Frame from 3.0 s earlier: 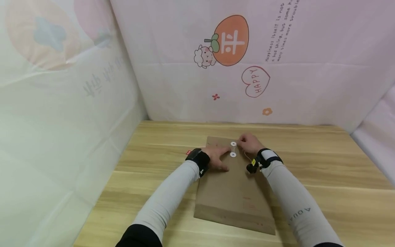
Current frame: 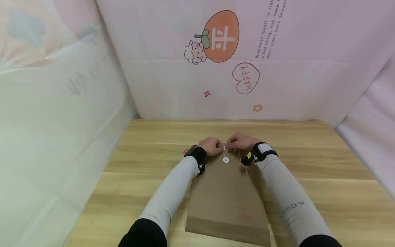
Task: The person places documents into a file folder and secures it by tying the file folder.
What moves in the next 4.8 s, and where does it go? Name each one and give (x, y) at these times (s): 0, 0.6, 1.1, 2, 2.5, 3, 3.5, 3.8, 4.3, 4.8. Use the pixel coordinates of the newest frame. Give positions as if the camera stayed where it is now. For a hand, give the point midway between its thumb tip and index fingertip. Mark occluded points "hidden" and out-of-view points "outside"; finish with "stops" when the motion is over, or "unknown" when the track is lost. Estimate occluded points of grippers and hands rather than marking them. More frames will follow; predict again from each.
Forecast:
brown paper file folder with string closure: (227, 186) (226, 186) (227, 186) (225, 185) (226, 185) (227, 185) (226, 185) (227, 185) (228, 175) (228, 174)
right hand: (231, 148) (228, 145) (228, 143) (232, 142) (242, 149) (243, 147) (237, 156) stops

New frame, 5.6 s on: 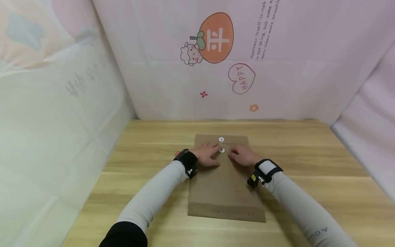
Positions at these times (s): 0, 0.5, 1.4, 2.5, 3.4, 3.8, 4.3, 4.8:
left hand: (225, 155) (228, 157) (227, 160) (226, 163) (222, 161) stops
right hand: (233, 156) (233, 159) (234, 158) (234, 160) (224, 152) (223, 149) (221, 148) (225, 150)

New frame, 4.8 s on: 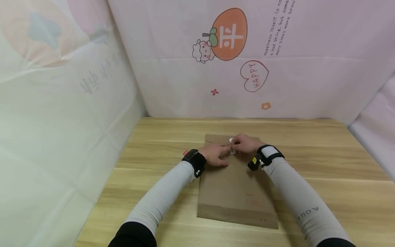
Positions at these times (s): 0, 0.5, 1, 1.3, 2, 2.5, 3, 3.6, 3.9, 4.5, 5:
brown paper file folder with string closure: (235, 175) (232, 177) (232, 176) (233, 179) (232, 183) stops
left hand: (234, 158) (232, 159) (231, 160) (234, 159) (232, 163) (233, 161) (233, 161) (233, 162) (232, 162) (233, 162) (247, 161)
right hand: (236, 149) (239, 154) (241, 152) (238, 148) (232, 147) (235, 143) (236, 143) (246, 147) (248, 148) (254, 153) (254, 153)

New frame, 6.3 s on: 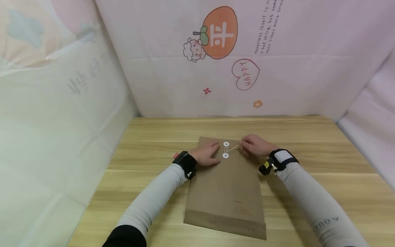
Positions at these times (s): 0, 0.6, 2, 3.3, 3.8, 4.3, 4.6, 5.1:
left hand: (224, 151) (224, 157) (227, 159) (227, 158) (227, 157) (227, 157) (227, 158) (218, 170)
right hand: (245, 146) (232, 141) (226, 141) (225, 141) (227, 141) (230, 141) (234, 135) (248, 156)

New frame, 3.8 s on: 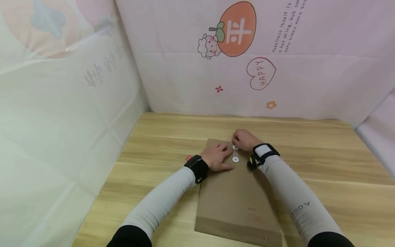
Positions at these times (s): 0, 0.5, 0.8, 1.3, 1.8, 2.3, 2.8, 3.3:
brown paper file folder with string closure: (238, 186) (238, 186) (238, 187) (240, 189) (240, 188) (238, 171) (237, 155) (237, 150)
left hand: (237, 158) (237, 158) (237, 159) (228, 171) unknown
right hand: (238, 142) (241, 142) (245, 136) (260, 159) (259, 190) (255, 174) (252, 156) (252, 152)

